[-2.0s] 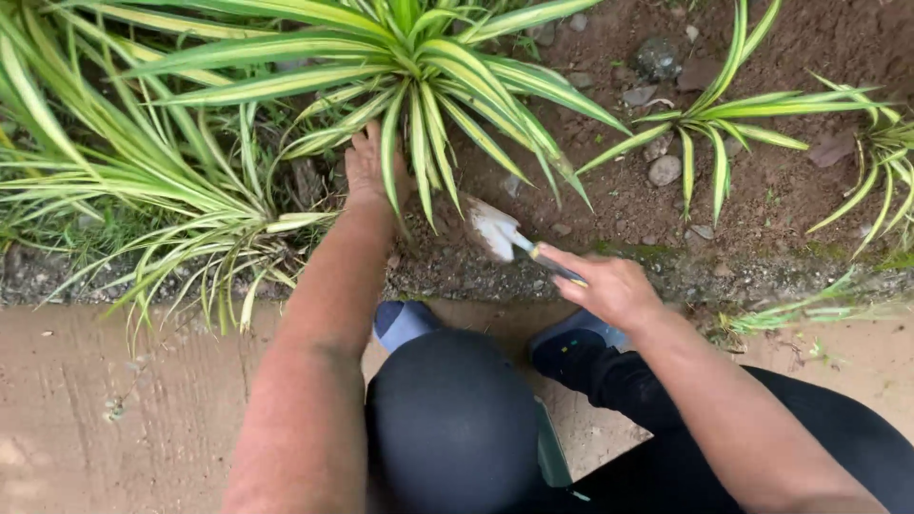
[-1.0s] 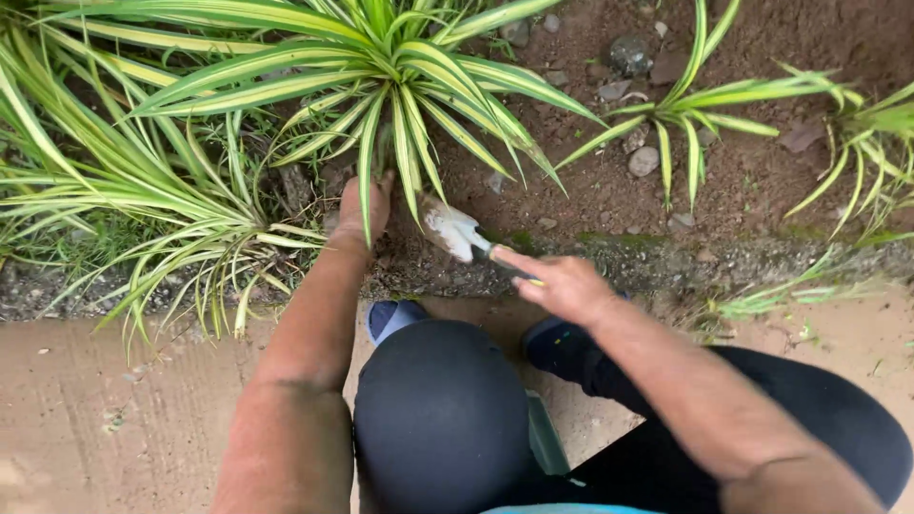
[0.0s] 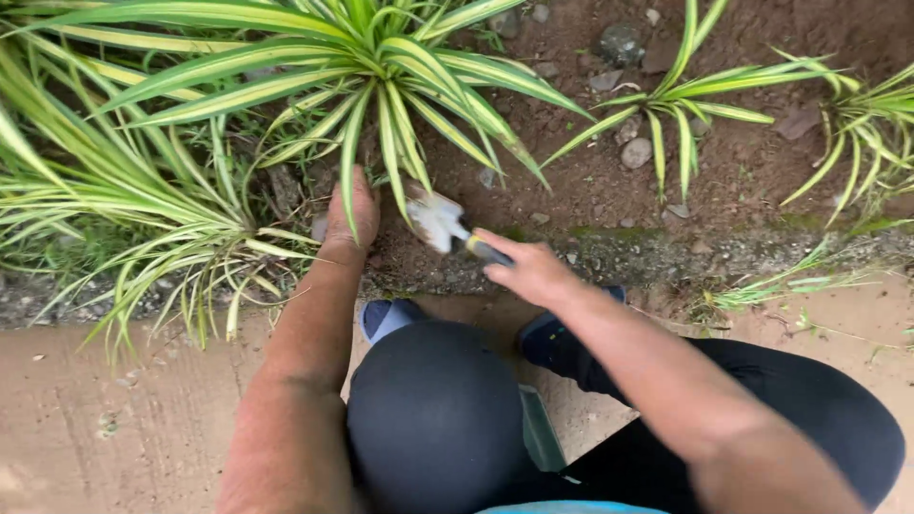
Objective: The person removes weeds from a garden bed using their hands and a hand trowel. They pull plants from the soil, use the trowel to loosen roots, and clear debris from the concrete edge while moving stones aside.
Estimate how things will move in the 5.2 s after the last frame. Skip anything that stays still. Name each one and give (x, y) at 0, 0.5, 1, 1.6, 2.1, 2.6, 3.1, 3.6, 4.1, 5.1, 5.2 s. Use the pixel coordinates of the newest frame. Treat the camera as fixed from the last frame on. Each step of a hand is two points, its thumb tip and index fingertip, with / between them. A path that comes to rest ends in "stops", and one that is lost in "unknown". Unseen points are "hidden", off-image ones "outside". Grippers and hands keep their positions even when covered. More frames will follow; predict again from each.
hand trowel with grey and yellow handle: (457, 231) (503, 235) (442, 244) (441, 235) (489, 217) (499, 251) (488, 266) (515, 247) (554, 234) (525, 240) (515, 248)
clump of weeds with soil-covered roots: hidden (325, 166) (363, 184) (363, 189) (263, 159) hidden hidden hidden hidden hidden hidden
left hand: (357, 170)/(368, 178) (335, 167)/(343, 164) (371, 187)/(356, 175) (376, 198)/(355, 191) (260, 143)/(275, 142) (392, 232)/(391, 190) (406, 213)/(393, 190) (330, 162)/(332, 160) (350, 193)/(344, 161) (391, 218)/(372, 195) (407, 219)/(388, 201)
right hand: (493, 277)/(483, 232) (534, 279)/(520, 235) (474, 281)/(463, 251) (468, 272)/(459, 233) (520, 265)/(511, 224) (530, 295)/(521, 250) (525, 312)/(516, 278) (549, 304)/(539, 258) (573, 282)/(567, 236) (547, 277)/(541, 239) (542, 283)/(538, 248)

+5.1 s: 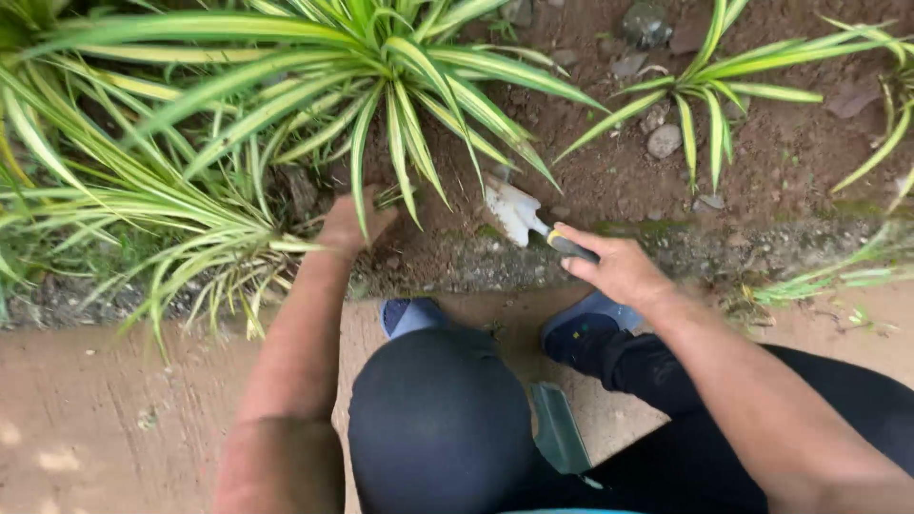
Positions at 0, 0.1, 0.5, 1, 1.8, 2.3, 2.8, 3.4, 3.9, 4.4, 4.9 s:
hand trowel with grey and yellow handle: (536, 224) (526, 233) (484, 194) (471, 180) (513, 206) (540, 195) (572, 206) (572, 208) (427, 202) (431, 211) (461, 227)
muddy brown stone: hidden hidden hidden (406, 220) (406, 220) (415, 222) (404, 189) (390, 148) stops
left hand: (394, 207)/(374, 183) (411, 207)/(391, 188) (432, 180)/(409, 159) (364, 137)/(335, 108) (387, 131)/(361, 109) (425, 232)/(408, 186) (390, 140)/(396, 100) (307, 179)/(294, 145) (341, 177)/(312, 151) (397, 165)/(369, 147) (366, 142)/(355, 123)
right hand: (560, 264)/(553, 223) (556, 270)/(551, 231) (496, 239)/(504, 202) (501, 227)/(492, 177) (539, 251)/(537, 218) (571, 254)/(563, 205) (592, 256)/(590, 206) (585, 245)/(587, 209) (470, 237)/(459, 196) (462, 253)/(459, 217) (500, 280)/(496, 237)

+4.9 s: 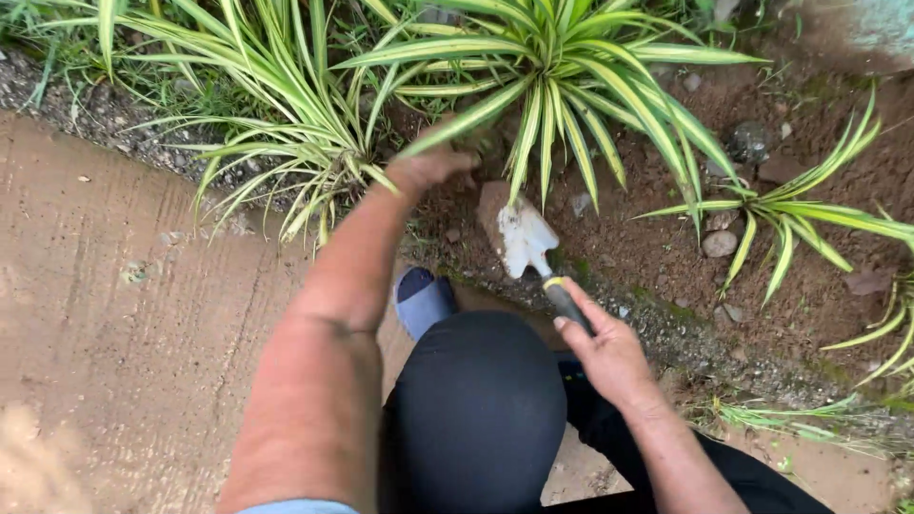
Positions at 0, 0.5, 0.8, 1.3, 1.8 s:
bunch of grassy weeds with dirt: (474, 146) (377, 210) (345, 227) (161, 340) hidden
left hand: (466, 141)/(459, 117) (387, 240)/(394, 211) (334, 204)/(329, 199) (144, 311)/(155, 321) (396, 160)/(348, 169)
right hand: (559, 326)/(565, 284) (549, 313)/(562, 268) (554, 320)/(566, 277) (565, 318)/(574, 281) (579, 306)/(579, 283)

